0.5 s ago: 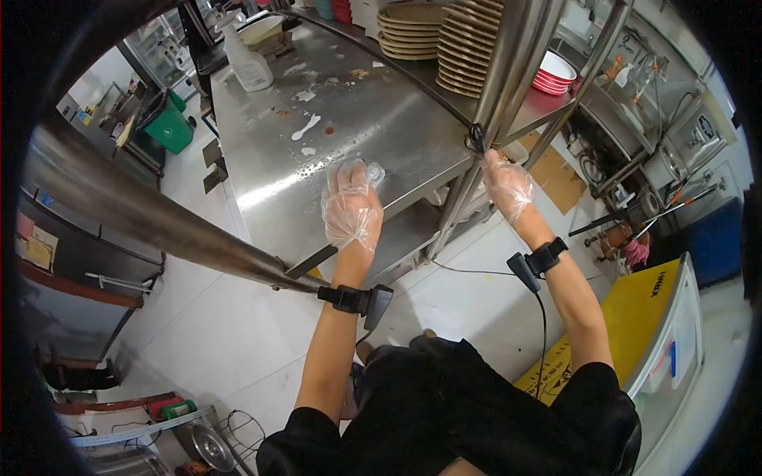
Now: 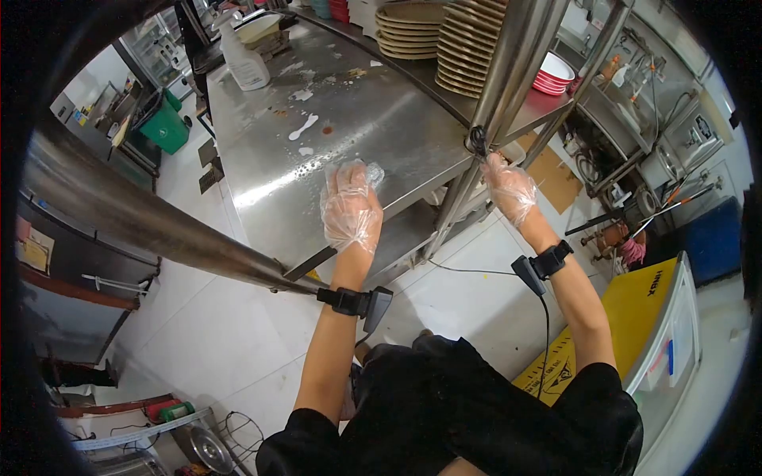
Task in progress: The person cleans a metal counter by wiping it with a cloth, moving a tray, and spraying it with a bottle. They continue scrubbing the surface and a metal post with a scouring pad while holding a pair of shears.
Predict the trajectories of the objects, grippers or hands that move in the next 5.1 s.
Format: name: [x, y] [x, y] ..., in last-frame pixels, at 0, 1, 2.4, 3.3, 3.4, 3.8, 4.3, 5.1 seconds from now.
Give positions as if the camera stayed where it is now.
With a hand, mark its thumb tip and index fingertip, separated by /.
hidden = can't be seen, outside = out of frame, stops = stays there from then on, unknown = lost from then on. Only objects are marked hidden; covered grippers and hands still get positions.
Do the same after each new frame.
black-handled shears: [481, 149] [480, 147] [537, 169] [521, 123] [531, 120] [525, 118] [513, 129] [531, 160]
gray scouring pad: [373, 175] [374, 175] [387, 197] [454, 148] stops
left hand: [366, 187]/[363, 169] [367, 188]/[363, 169] [387, 207]/[378, 185] [453, 152]/[449, 137] [453, 154]/[446, 136] [451, 155]/[443, 135] [452, 155]/[443, 136] [456, 154]/[451, 138]
right hand: [484, 172]/[493, 169] [480, 169]/[490, 168] [533, 177]/[535, 184] [523, 136]/[528, 138] [528, 133]/[533, 135] [526, 130]/[531, 133] [518, 137]/[522, 139] [532, 164]/[530, 179]

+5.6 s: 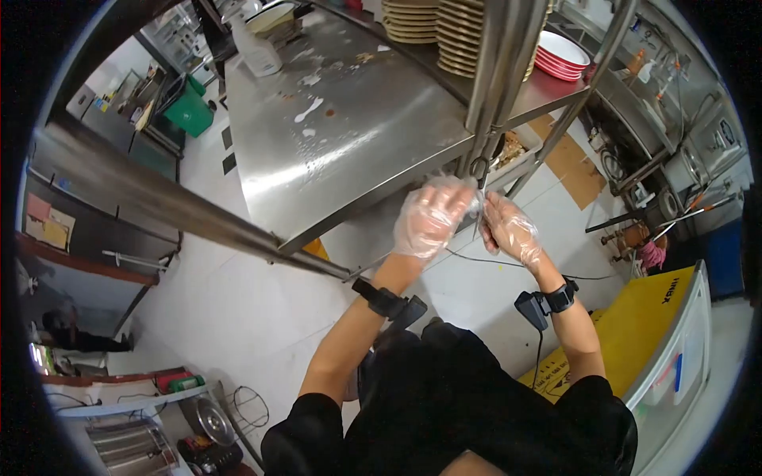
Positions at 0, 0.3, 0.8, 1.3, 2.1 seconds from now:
black-handled shears: [480, 189] [468, 215] [490, 208] [539, 222] [475, 192]
gray scouring pad: [462, 193] [406, 215] [340, 185] [444, 91] [323, 192]
left hand: [445, 206]/[465, 186] [399, 218]/[398, 202] [348, 199]/[336, 174] [442, 96]/[441, 92] [320, 214]/[333, 176]
right hand: [485, 198]/[482, 214] [472, 221]/[470, 242] [489, 219]/[484, 234] [537, 231]/[529, 246] [475, 205]/[473, 221]

